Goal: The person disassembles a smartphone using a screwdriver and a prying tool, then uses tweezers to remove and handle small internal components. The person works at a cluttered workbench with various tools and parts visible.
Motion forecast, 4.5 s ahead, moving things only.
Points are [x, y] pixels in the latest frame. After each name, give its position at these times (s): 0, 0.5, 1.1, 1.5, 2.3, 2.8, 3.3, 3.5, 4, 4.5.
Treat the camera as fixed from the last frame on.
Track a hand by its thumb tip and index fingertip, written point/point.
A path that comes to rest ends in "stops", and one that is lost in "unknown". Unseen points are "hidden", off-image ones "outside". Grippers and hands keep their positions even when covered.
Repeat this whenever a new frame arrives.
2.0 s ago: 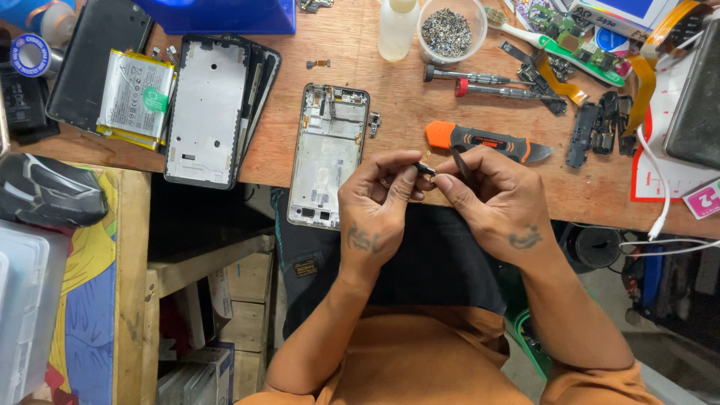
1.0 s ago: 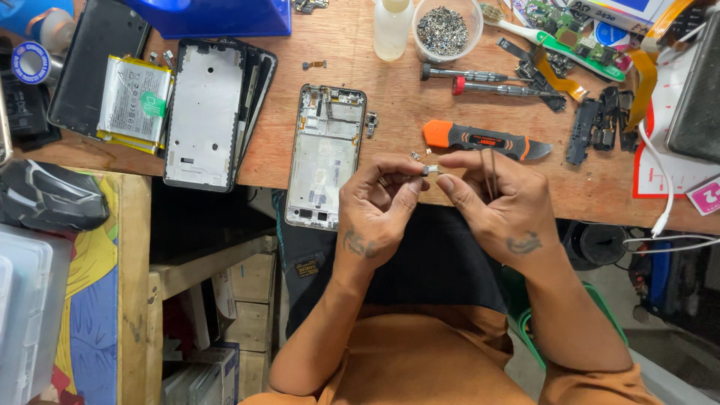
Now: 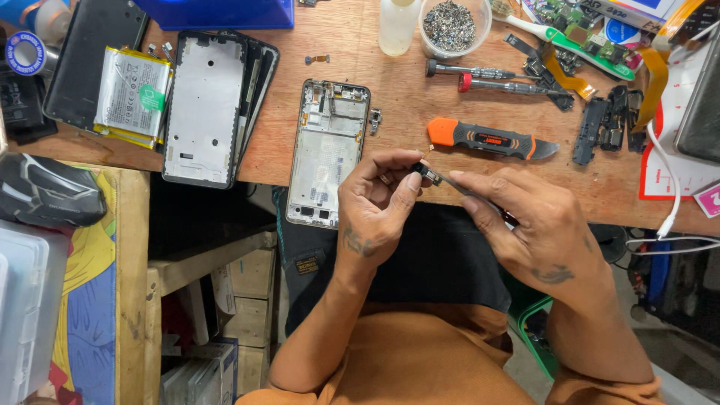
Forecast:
small black phone component with flex cable: [428, 173] [430, 169] [429, 166] [426, 167] [428, 171] [430, 171] [426, 171] [427, 172] [426, 169] [415, 154]
metal tweezers: [478, 198] [479, 192] [464, 188] [452, 183] [470, 194] [474, 186] [467, 189] [468, 189] hidden hidden
left hand: [418, 178]/[417, 154] [421, 180]/[419, 159] [422, 174]/[416, 153] [420, 176]/[415, 157] [422, 176]/[422, 157] [418, 176]/[420, 155] [419, 175]/[422, 156] [419, 175]/[422, 158] [418, 172]/[422, 159] [423, 172]/[430, 163]
right hand: [466, 203]/[458, 173] [471, 198]/[461, 167] [465, 203]/[467, 161] [465, 202]/[454, 179] [471, 198]/[445, 174] [472, 192]/[448, 163] [471, 195]/[445, 171] [472, 194]/[444, 170] [466, 206]/[435, 170] [456, 190]/[430, 162]

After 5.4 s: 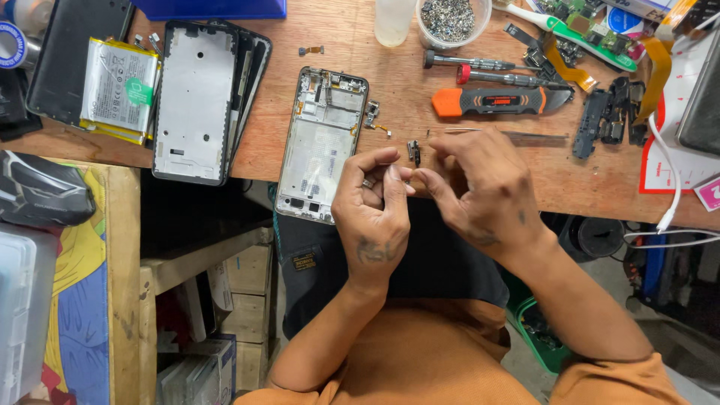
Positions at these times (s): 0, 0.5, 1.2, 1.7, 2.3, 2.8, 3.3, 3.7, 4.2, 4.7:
small black phone component with flex cable: [414, 152] [426, 143] [446, 165] [444, 167] [442, 169] [440, 164] [431, 162] [435, 164] [432, 166] [431, 173]
metal tweezers: [512, 135] [512, 135] [512, 135] [512, 135] [512, 135] [512, 135] [482, 132] [513, 131] [473, 163] [480, 157]
left hand: [397, 170]/[394, 154] [417, 169]/[418, 148] [437, 172]/[432, 159] [434, 175]/[430, 163] [430, 178]/[430, 165] [431, 174]/[430, 168] [418, 155]/[428, 141] [419, 170]/[424, 154] [422, 170]/[429, 150] [418, 173]/[427, 160]
right hand: [421, 172]/[435, 144] [446, 154]/[441, 135] [467, 165]/[457, 151] [461, 168]/[451, 154] [457, 169]/[449, 155] [458, 162]/[445, 148] [495, 148]/[498, 128] [517, 134]/[530, 124] [455, 177]/[454, 171] [461, 181]/[451, 171]

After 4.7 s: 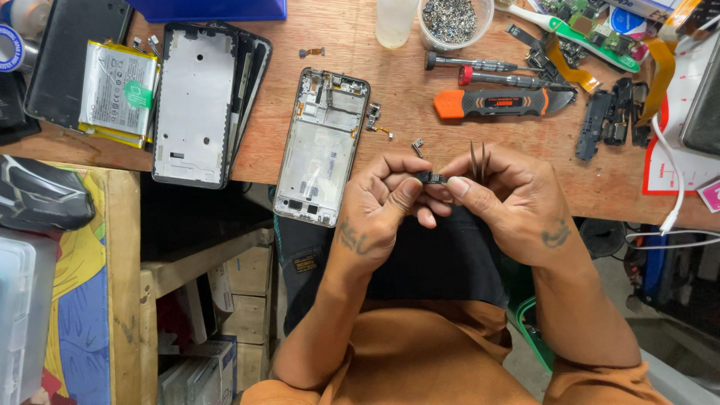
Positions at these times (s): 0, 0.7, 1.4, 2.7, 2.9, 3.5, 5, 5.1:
small black phone component with flex cable: [430, 179] [429, 184] [429, 182] [435, 193] [436, 191] [431, 182] [419, 174] [418, 173]
metal tweezers: [479, 164] [480, 172] [446, 176] [481, 171] [486, 169] [488, 175] [453, 185] [452, 186]
left hand: [416, 179]/[426, 165] [417, 183]/[431, 171] [412, 178]/[423, 164] [422, 181]/[422, 180] [419, 181]/[429, 175] [419, 180]/[426, 167] [417, 175]/[421, 159] [415, 174]/[421, 158]
right hand: [460, 186]/[449, 176] [453, 193]/[439, 181] [480, 185]/[461, 171] [454, 197]/[452, 189] [459, 197]/[454, 189] [450, 190]/[451, 166] [459, 196]/[453, 176] [458, 196]/[452, 176]

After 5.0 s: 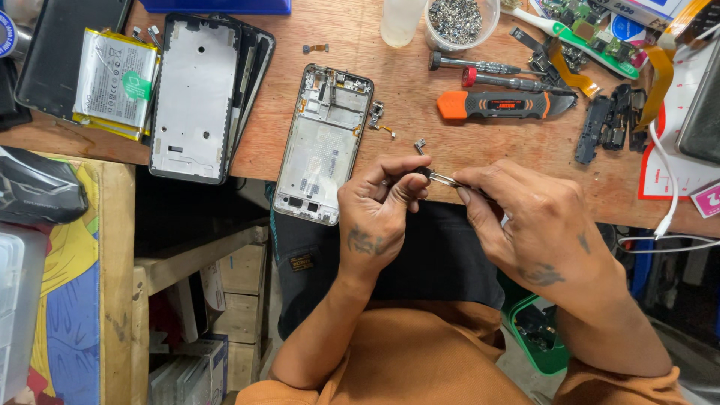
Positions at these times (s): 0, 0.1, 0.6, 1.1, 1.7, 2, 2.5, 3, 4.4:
right hand: [466, 196]/[460, 177] [465, 196]/[460, 176] [465, 198]/[457, 178] [453, 192]/[453, 177] [449, 192]/[450, 179] [449, 191]/[451, 178] [452, 193]/[451, 180] [449, 194]/[450, 179] [461, 195]/[457, 178]

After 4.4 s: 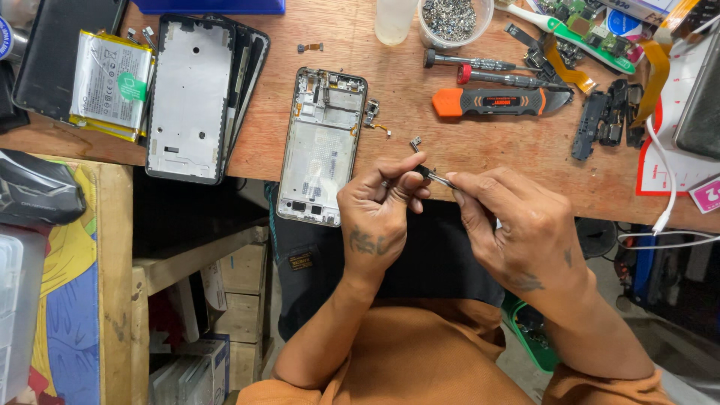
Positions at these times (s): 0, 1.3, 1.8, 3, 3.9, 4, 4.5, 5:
metal tweezers: [452, 186] [462, 192] [453, 182] [460, 201] hidden hidden hidden hidden
right hand: [458, 194]/[453, 177] [462, 194]/[462, 179] [459, 196]/[454, 175] [460, 197]/[439, 169] stops

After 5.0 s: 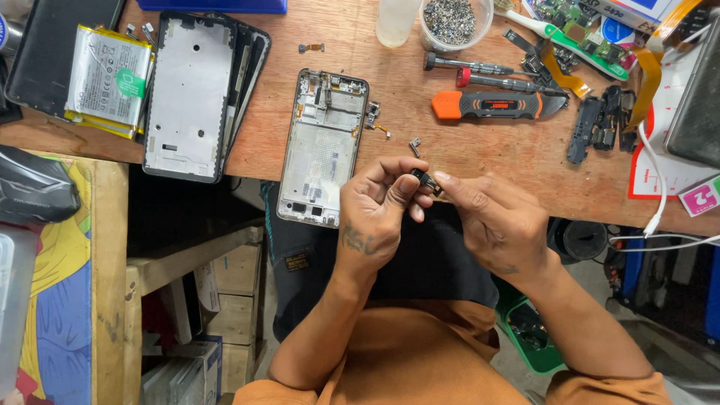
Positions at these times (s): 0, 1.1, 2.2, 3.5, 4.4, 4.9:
small black phone component with flex cable: [426, 181] [434, 178] [431, 181] [438, 195] [445, 183] [443, 182]
metal tweezers: hidden [468, 194] [481, 203] [514, 193] [514, 202] [510, 212]
left hand: [415, 176]/[424, 166] [421, 178]/[430, 160] [420, 179]/[423, 169] [434, 194]/[438, 182] [437, 196]/[436, 182] [437, 199]/[435, 187]
right hand: [453, 191]/[441, 174] [463, 196]/[450, 169] [464, 196]/[460, 170] [446, 206]/[455, 197] [448, 200]/[461, 180] [451, 202]/[454, 178]

